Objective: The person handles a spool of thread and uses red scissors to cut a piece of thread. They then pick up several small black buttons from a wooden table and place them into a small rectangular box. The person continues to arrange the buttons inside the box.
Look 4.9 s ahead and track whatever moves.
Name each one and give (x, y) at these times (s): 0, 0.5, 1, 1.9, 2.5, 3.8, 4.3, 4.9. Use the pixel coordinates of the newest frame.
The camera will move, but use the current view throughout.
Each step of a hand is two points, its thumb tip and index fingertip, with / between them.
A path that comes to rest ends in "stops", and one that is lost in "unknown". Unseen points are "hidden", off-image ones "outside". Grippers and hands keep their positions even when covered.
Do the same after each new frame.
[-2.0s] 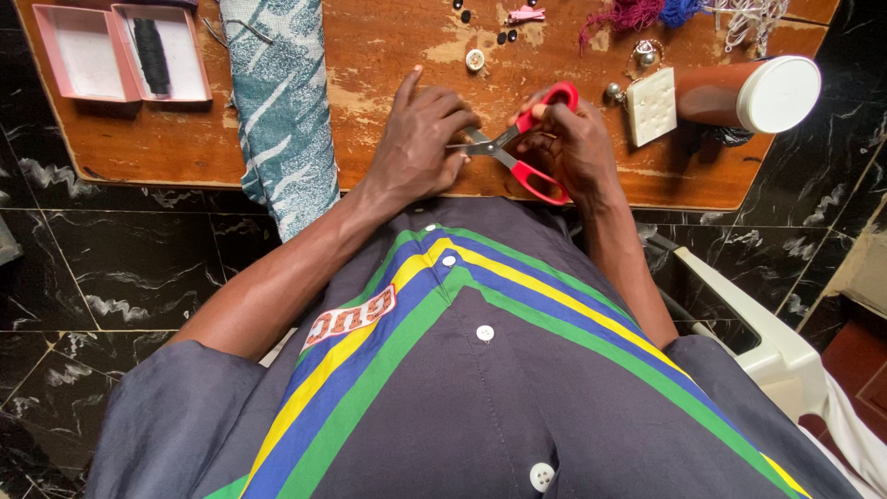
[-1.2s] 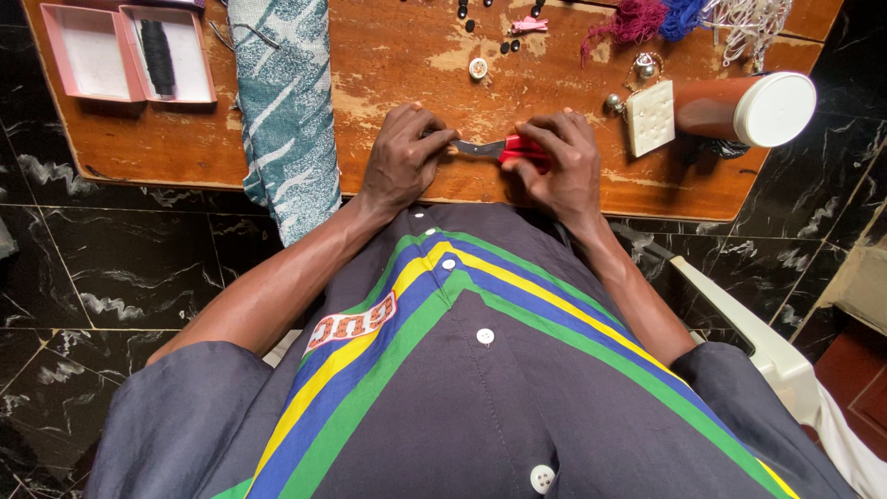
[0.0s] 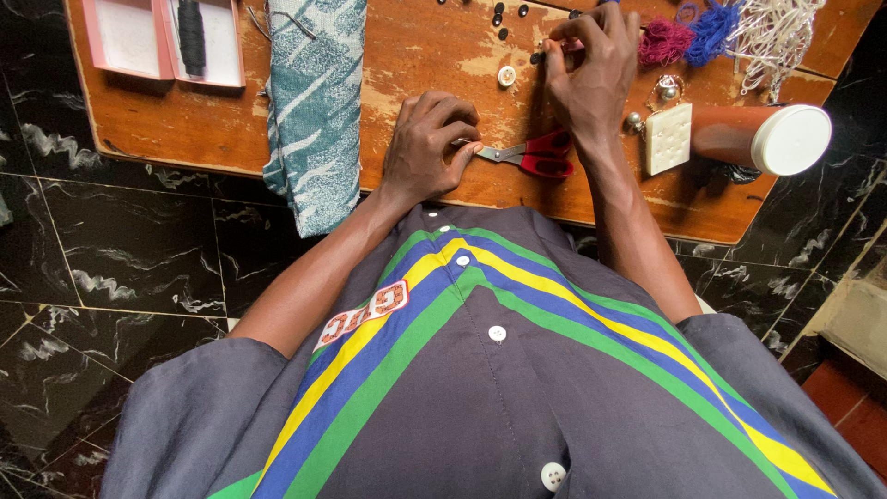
round white button: (506, 76) (506, 76) (506, 76) (506, 76) (511, 75) outside outside outside
small pink clip: (565, 46) hidden hidden hidden (584, 55) stops
left hand: (478, 147)/(471, 143) (476, 143)/(472, 141) (475, 145)/(471, 141) (477, 143)/(473, 139) (475, 144)/(472, 139) (457, 81)/(443, 86) (457, 93)/(443, 79) (470, 78)/(457, 84)
right hand: (554, 45)/(561, 43) (555, 62)/(558, 57) (552, 52)/(556, 53) (532, 78)/(538, 75) (513, 93)/(524, 66) outside outside outside

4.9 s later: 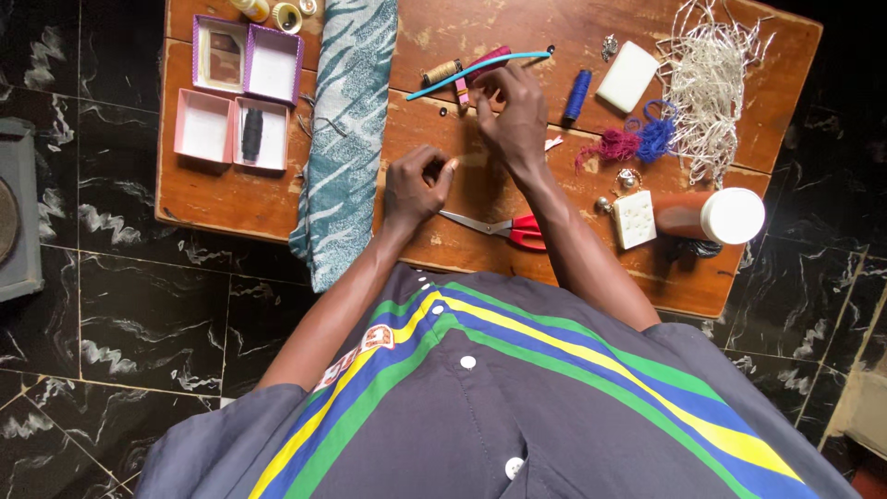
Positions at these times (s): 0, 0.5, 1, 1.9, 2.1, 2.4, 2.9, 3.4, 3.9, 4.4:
beige thread spool: (441, 72) (441, 72) (431, 59) (478, 208) (482, 219) (467, 206) (457, 207) (476, 216) (476, 224) (467, 219)
left hand: (454, 160)/(445, 165) (439, 144)/(438, 134) (433, 71)/(432, 51) (460, 206)/(464, 189) (468, 223)/(457, 204) (452, 217)/(434, 200) (437, 218)/(421, 199) (464, 233)/(443, 210) (462, 234)/(440, 220) (452, 231)/(431, 218)
right hand: (477, 94)/(480, 86) (501, 175)/(500, 172) (574, 211)/(573, 205) (500, 227)/(508, 214) (530, 221)/(536, 224) (587, 205)/(592, 198) (631, 201)/(631, 192) (506, 224)/(487, 201) (511, 218)/(509, 232) (577, 209)/(570, 226)

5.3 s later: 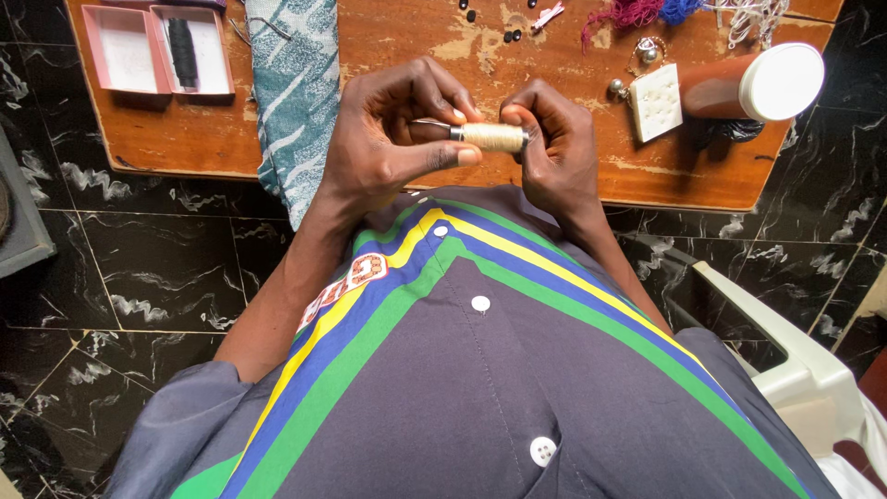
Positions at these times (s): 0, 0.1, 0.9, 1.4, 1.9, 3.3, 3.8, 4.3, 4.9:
beige thread spool: (491, 137) (494, 143) (486, 140) (476, 121) (466, 142) (470, 97) (496, 142) (471, 111) (482, 131)
left hand: (471, 155)/(441, 127) (474, 164)/(444, 135) (470, 157)/(459, 126) (458, 138)/(477, 86) (471, 120)/(480, 103) (456, 102)/(450, 89) (477, 147)/(474, 125) (445, 112)/(447, 108) (486, 147)/(485, 112)
right hand: (509, 108)/(508, 131) (510, 98)/(512, 122) (528, 118)/(536, 129) (498, 127)/(490, 135) (486, 116)/(487, 124) (491, 136)/(498, 143) (522, 105)/(527, 120) (498, 127)/(504, 133) (495, 125)/(505, 128)

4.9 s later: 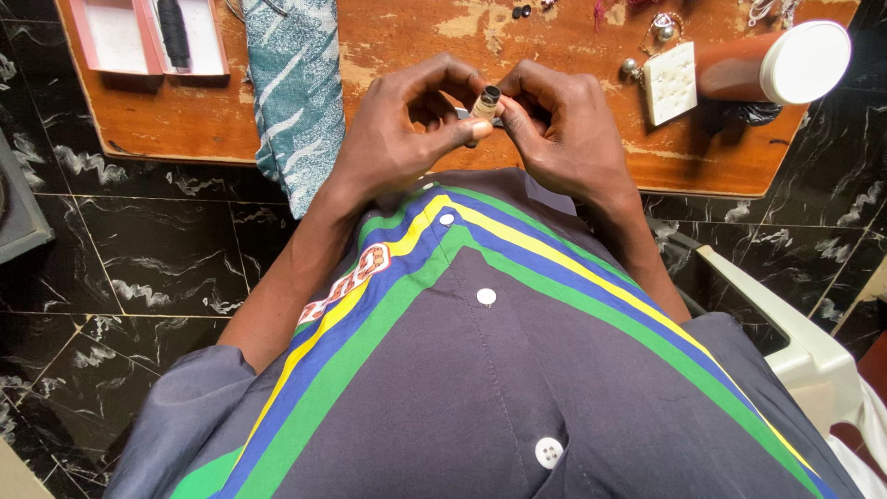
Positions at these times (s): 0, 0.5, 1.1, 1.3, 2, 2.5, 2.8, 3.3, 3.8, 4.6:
beige thread spool: (484, 111) (490, 109) (491, 123) (497, 126) (487, 125) (479, 89) (484, 98) (481, 99) (485, 81) (479, 62)
left hand: (488, 129)/(487, 91) (463, 115)/(458, 92) (471, 135)/(451, 111) (465, 135)/(448, 111) (460, 131)/(436, 114) (453, 111)/(431, 90) (467, 127)/(494, 54) (478, 107)/(468, 85) (466, 89)/(466, 65) (470, 83)/(451, 60)
right hand: (498, 104)/(508, 108) (498, 112)/(493, 119) (522, 100)/(525, 111) (513, 101)/(511, 111) (531, 100)/(531, 109) (499, 112)/(502, 125) (504, 108)/(505, 123) (506, 102)/(501, 116) (491, 107)/(487, 118) (498, 109)/(499, 119)

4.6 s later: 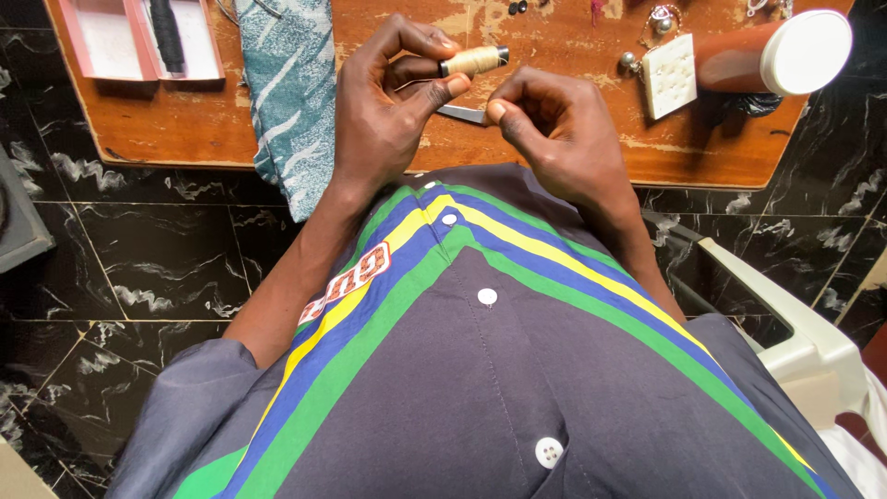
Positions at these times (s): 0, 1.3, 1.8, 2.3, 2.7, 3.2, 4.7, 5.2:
red-handled scissors: (474, 116) (474, 116) (474, 116) (474, 116) (474, 116) (474, 116) (474, 116) (585, 121)
beige thread spool: (474, 61) (480, 100) (454, 100) (328, 29) outside (183, 21) (227, 42) (227, 42)
left hand: (465, 81)/(445, 59) (457, 91)/(457, 95) (434, 79)/(444, 113) (204, 69)/(239, 100) (189, 95)/(212, 128) (194, 97)/(213, 136) (230, 123)/(136, 83) (501, 146)/(510, 91)
right hand: (493, 107)/(495, 118) (477, 121)/(486, 101) (461, 121)/(466, 93) (359, 40)/(318, 20) outside (223, 15)/(170, 6) (340, 128)/(323, 93) (579, 135)/(598, 84)

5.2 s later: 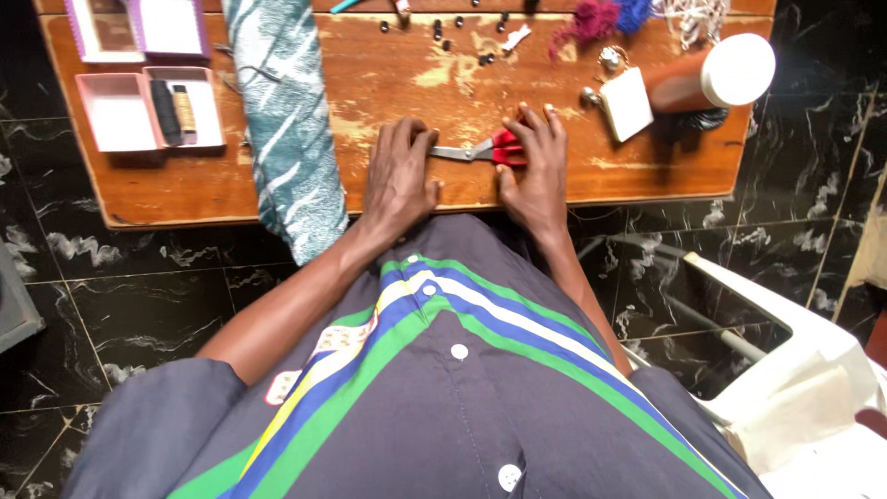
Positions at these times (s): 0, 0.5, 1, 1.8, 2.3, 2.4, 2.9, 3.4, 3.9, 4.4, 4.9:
red-handled scissors: (488, 151) (476, 149) (426, 156) (390, 168) (362, 149) (353, 146) (309, 147) (250, 218) (217, 180) (232, 179) (231, 185)
left hand: (433, 180)/(433, 134) (420, 124)/(399, 101) (378, 115)/(413, 109) (274, 114)/(300, 116) (239, 110)/(269, 88) (226, 118)/(251, 95) (175, 177)/(191, 147) (151, 227)/(148, 214) (143, 176)/(135, 178) (162, 171)/(132, 177) (150, 176)/(145, 183)
right hand: (501, 166)/(507, 124) (476, 168)/(490, 155) (430, 175)/(434, 179) (391, 216)/(419, 189) (357, 192)/(379, 177) (350, 184)/(371, 177) (313, 161)/(313, 147) (245, 185)/(248, 207) (245, 195)/(211, 171) (262, 201)/(230, 185) (273, 213)/(223, 166)

